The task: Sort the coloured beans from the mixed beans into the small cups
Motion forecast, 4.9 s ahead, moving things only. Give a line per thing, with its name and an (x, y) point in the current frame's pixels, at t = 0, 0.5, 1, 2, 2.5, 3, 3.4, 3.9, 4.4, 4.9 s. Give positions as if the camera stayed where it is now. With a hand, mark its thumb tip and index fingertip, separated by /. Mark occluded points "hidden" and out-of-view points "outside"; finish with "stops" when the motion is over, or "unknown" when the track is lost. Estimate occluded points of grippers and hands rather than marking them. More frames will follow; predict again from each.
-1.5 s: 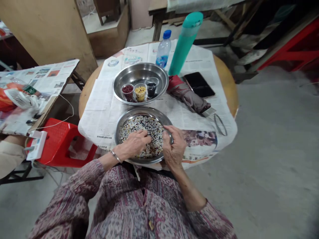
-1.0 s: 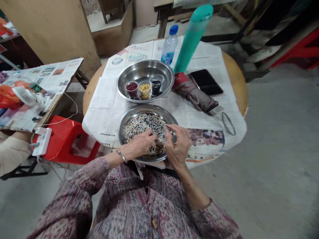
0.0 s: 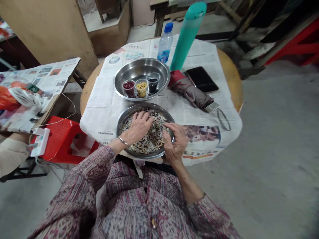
left hand: (149, 124)/(151, 121) (150, 138)/(154, 139) (159, 138)/(162, 123) (135, 136)/(136, 134) (137, 136)/(142, 134) (139, 133)/(142, 130) (138, 139)/(141, 140) (140, 136)/(142, 133) (146, 137)/(148, 133) (135, 144)/(138, 139)
right hand: (165, 131)/(163, 126) (164, 131)/(162, 127) (164, 131)/(161, 127) (147, 125)/(144, 124) (148, 137)/(142, 132) (148, 133)/(144, 131) (147, 141)/(144, 140) (147, 134)/(143, 131) (153, 149)/(154, 153) (144, 130)/(145, 122)

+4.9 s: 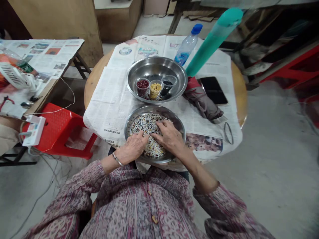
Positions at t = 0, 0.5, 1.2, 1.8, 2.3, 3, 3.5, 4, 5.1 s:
left hand: (143, 146)/(146, 141) (160, 143)/(164, 141) (150, 145)/(154, 139) (137, 132)/(141, 133) (136, 139)/(138, 139) (135, 138)/(134, 142) (135, 138)/(133, 142) (135, 138)/(134, 142) (136, 138)/(137, 131)
right hand: (153, 132)/(154, 124) (169, 132)/(161, 129) (157, 137)/(151, 135) (148, 146)/(144, 145) (162, 137)/(150, 130) (155, 107)/(154, 108) (153, 89)/(149, 89) (155, 85)/(153, 87) (141, 142)/(138, 141)

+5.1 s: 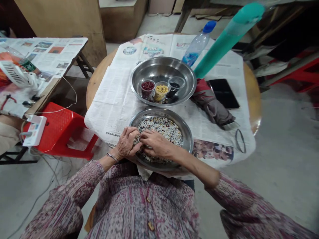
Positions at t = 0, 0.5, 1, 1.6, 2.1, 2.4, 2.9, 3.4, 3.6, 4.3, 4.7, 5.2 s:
right hand: (144, 146)/(141, 145) (159, 150)/(154, 151) (150, 141)/(144, 141) (165, 136)/(168, 129) (145, 143)/(141, 143) (150, 126)/(146, 121) (163, 125)/(159, 122) (159, 157)/(150, 157) (159, 134)/(153, 130) (155, 157)/(151, 160) (156, 130)/(158, 122) (143, 146)/(141, 144)

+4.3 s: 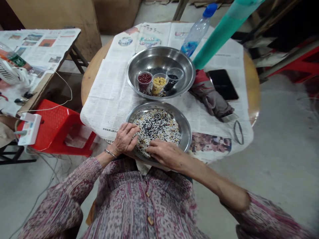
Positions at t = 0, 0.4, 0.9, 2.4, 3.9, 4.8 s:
left hand: (136, 136)/(141, 132) (136, 136)/(141, 132) (136, 135)/(141, 133) (137, 136)/(140, 132) (136, 136)/(140, 131) (139, 136)/(138, 139)
right hand: (153, 152)/(149, 155) (154, 124)/(156, 116) (141, 141)/(139, 140) (143, 150)/(139, 144) (153, 143)/(149, 144) (159, 130)/(153, 130)

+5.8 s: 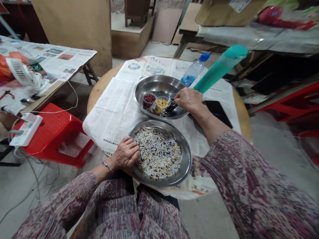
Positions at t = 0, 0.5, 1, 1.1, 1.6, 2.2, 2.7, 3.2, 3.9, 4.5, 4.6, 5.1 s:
left hand: (140, 151)/(137, 156) (140, 151)/(138, 155) (139, 151)/(139, 154) (138, 151)/(141, 149) (139, 151)/(141, 148) (151, 143)/(155, 135) (149, 165)/(155, 164) (158, 154)/(163, 154) (155, 158)/(158, 161) (154, 148)/(152, 140) (150, 154)/(149, 139) (168, 154)/(173, 151)
right hand: (175, 100)/(175, 100) (159, 138)/(159, 140) (155, 136)/(153, 135) (146, 140)/(145, 136) (166, 145)/(162, 139) (163, 145)/(161, 138) (161, 165)/(152, 159) (171, 158)/(165, 156) (177, 158)/(173, 157) (173, 156)/(170, 156) (173, 156)/(170, 156) (182, 159)/(176, 157)

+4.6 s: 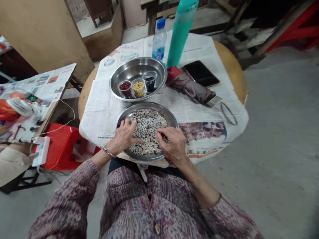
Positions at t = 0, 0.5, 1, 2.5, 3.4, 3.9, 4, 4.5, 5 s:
left hand: (141, 138)/(137, 125) (157, 132)/(161, 128) (145, 148)/(147, 135) (154, 127)/(157, 126) (156, 122)/(160, 117) (144, 130)/(147, 131) (150, 142)/(152, 138) (143, 120)/(150, 119) (149, 138)/(153, 135)
right hand: (157, 132)/(155, 134) (163, 132)/(159, 132) (162, 132)/(160, 134) (164, 132)/(160, 133) (163, 132)/(161, 134) stops

